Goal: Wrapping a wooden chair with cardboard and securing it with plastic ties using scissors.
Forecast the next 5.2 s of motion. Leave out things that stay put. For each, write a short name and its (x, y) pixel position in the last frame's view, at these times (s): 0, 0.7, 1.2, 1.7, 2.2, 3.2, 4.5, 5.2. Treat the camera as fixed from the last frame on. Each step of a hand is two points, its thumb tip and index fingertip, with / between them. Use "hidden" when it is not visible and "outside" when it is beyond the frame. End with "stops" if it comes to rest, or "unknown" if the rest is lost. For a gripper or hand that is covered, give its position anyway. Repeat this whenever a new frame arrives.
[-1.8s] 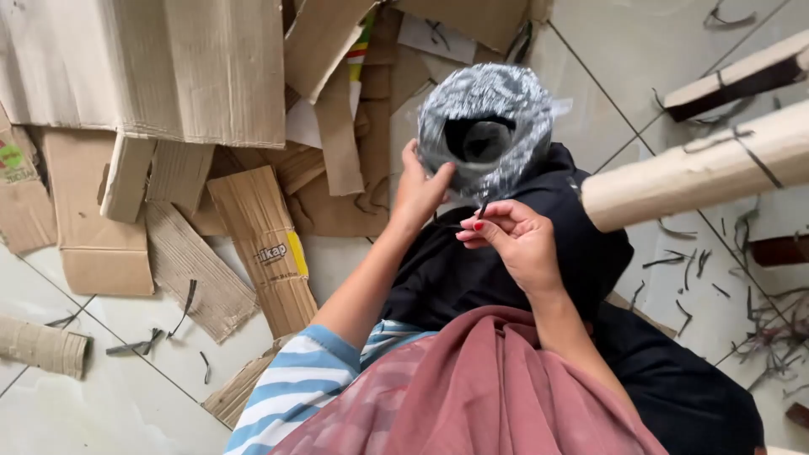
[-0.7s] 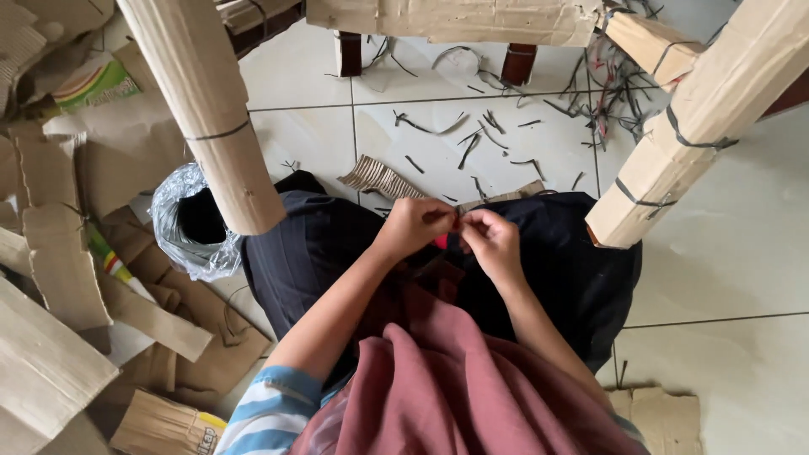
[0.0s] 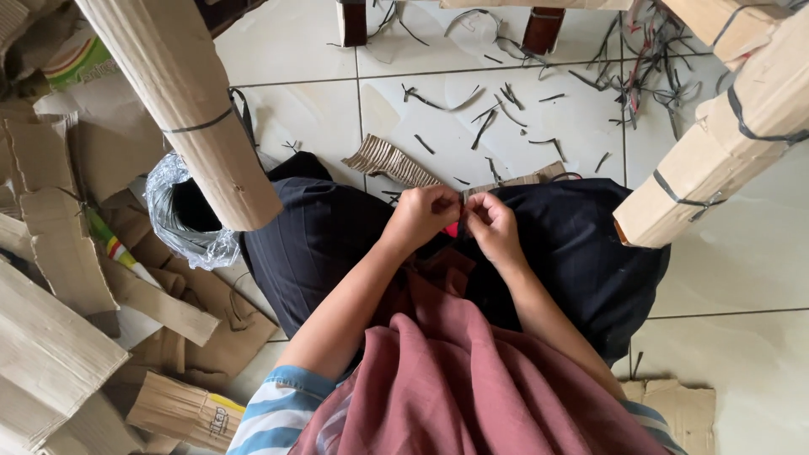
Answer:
dark grey plastic tie: (461, 205) (414, 166) (404, 158) (386, 161) (403, 156) (442, 144) (455, 142) (455, 145)
left hand: (459, 215)/(455, 207) (408, 172)/(402, 171) (398, 167)/(392, 157) (385, 173)/(378, 169) (376, 143)/(352, 138) (434, 159)/(436, 153) (442, 159)/(445, 155) (443, 160)/(444, 153)
right hand: (467, 215)/(464, 211) (407, 121)/(413, 97) (389, 145)/(398, 126) (353, 127)/(357, 123) (375, 135)/(372, 131) (444, 153)/(448, 152) (459, 159)/(456, 154) (461, 169)/(458, 162)

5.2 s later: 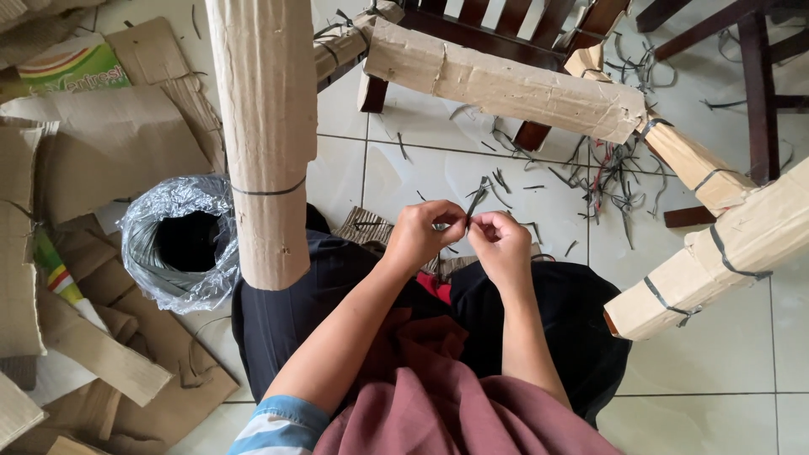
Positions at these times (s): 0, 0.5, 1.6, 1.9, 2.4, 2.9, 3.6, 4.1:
dark grey plastic tie: (471, 210) (474, 207) (490, 126) (479, 155) (468, 140) (474, 139) (503, 152) (495, 117)
folded cardboard sleeve: (503, 82) (503, 82) (503, 82) (503, 82) (473, 98) (473, 97) (483, 96) (483, 96)
left hand: (462, 224)/(462, 217) (461, 220)/(462, 216) (471, 175)/(487, 170) (474, 171)/(490, 168) (463, 161)/(478, 167) (459, 163)/(477, 161) (458, 180)/(451, 158) (481, 155)/(489, 161)
right hand: (474, 231)/(470, 225) (475, 221)/(472, 220) (497, 60)/(509, 46) (473, 87)/(476, 70) (470, 54)/(484, 103) (488, 85)/(470, 77) (497, 111)/(496, 86) (485, 107)/(484, 108)

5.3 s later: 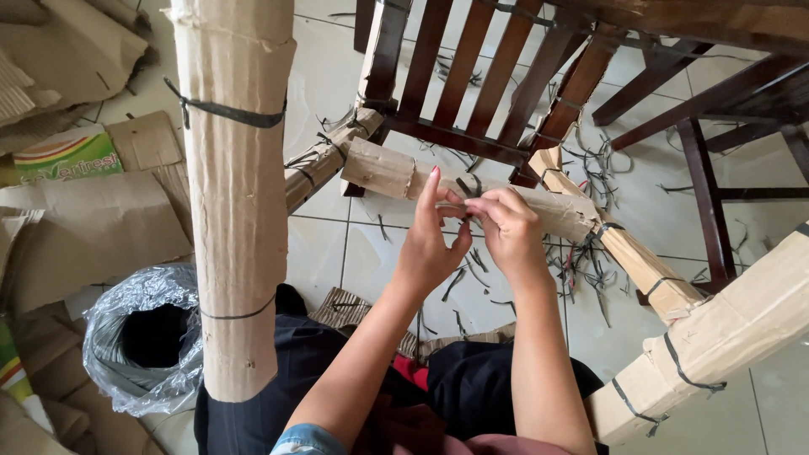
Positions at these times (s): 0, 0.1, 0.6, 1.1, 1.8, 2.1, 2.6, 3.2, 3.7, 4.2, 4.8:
dark grey plastic tie: (468, 196) (469, 197) (483, 202) (471, 204) (480, 204) (479, 207) (482, 201) (481, 188) stops
folded cardboard sleeve: (468, 188) (468, 188) (468, 188) (468, 188) (468, 188) (468, 188) (476, 196) (486, 198) stops
left hand: (462, 224)/(431, 169) (459, 223)/(434, 170) (469, 231)/(467, 211) (467, 225)/(464, 226) (476, 259)/(471, 268) (466, 227)/(476, 219) (488, 205)/(497, 209) (471, 195)/(476, 190) (468, 197)/(474, 150) (476, 202)/(459, 151) (476, 199)/(458, 168)
right hand: (466, 204)/(466, 204) (467, 208)/(465, 209) (489, 201)/(481, 209) (469, 217)/(461, 217) (493, 161)/(484, 159) (491, 162)/(494, 155) (482, 180)/(489, 184) (489, 195)/(483, 202) (488, 180)/(486, 183) (481, 185)/(486, 186) (482, 186)/(481, 188)

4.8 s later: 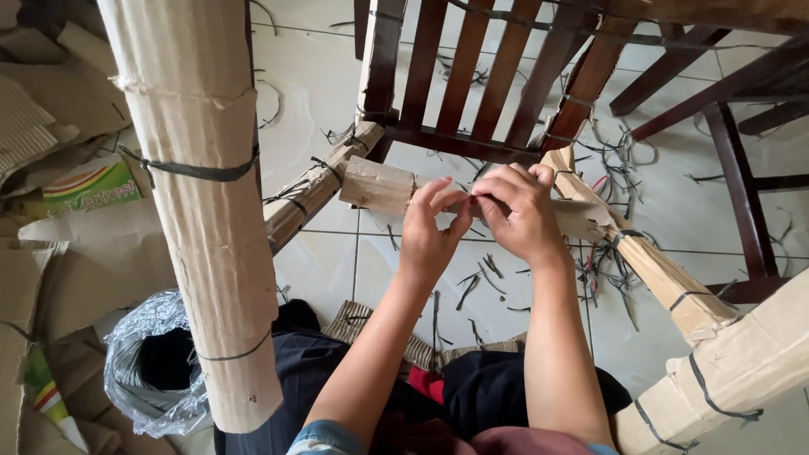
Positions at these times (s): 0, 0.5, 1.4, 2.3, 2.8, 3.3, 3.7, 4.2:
dark grey plastic tie: (471, 191) (474, 199) (479, 191) (485, 179) stops
small corrugated cardboard strip: (360, 326) (360, 326) (360, 326) (360, 326) (360, 326) (370, 307) (377, 301) (366, 293)
short grey tie offcut: hidden hidden hidden hidden (444, 296) (410, 283) (435, 254) hidden
left hand: (467, 205)/(444, 175) (466, 197)/(472, 198) (477, 210)/(478, 211) (279, 381)/(264, 350) (268, 378)/(246, 349) (265, 374)/(246, 339) (260, 372)/(248, 345) (258, 381)/(253, 359)
right hand: (471, 192)/(471, 194) (478, 199)/(480, 204) (483, 172)/(481, 172) (427, 348)/(427, 328) (450, 321)/(446, 316) (403, 302)/(402, 285) (440, 278)/(440, 275) (391, 338)/(395, 323)

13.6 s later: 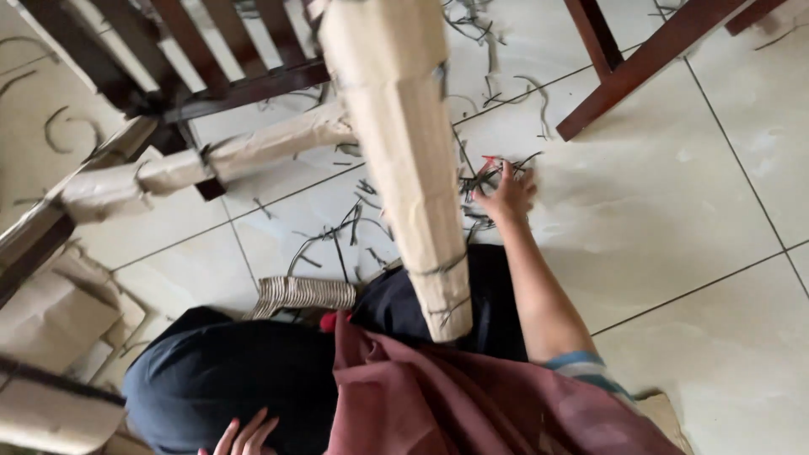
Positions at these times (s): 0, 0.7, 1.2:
bunch of grey and red tie scraps: (487, 181) (416, 188) (395, 201)
left hand: (270, 439)/(270, 419) (290, 435)/(301, 411) (293, 421)/(303, 409)
right hand: (477, 195)/(506, 163) (428, 210)/(448, 169) (412, 212)/(403, 210)

